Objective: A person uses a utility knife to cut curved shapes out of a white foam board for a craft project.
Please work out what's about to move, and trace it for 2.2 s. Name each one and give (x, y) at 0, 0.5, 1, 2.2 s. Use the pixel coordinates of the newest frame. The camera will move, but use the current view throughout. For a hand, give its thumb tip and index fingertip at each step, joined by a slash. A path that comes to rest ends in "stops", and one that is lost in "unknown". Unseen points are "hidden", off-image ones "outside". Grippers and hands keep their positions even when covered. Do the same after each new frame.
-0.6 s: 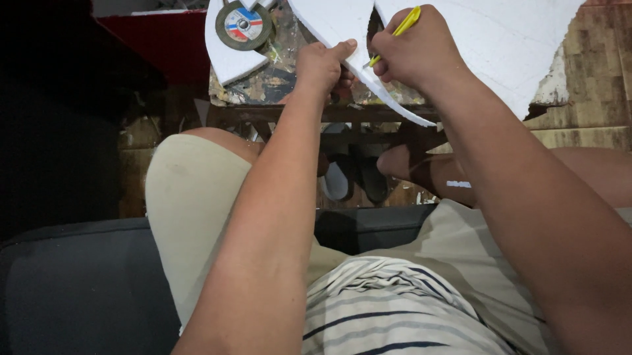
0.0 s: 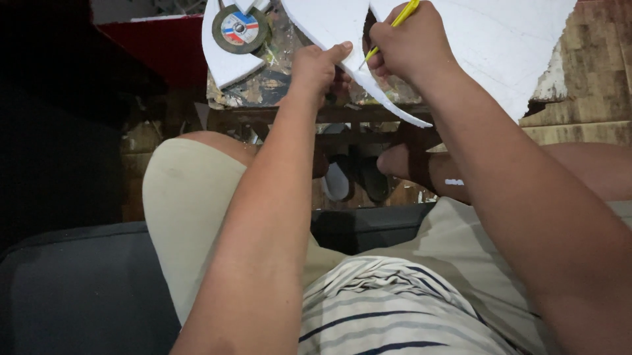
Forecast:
yellow utility knife: (392, 27) (398, 21) (396, 36) (397, 60)
right hand: (384, 35)/(380, 35) (386, 30)/(384, 38) (380, 46)/(375, 54) (378, 66)/(381, 68)

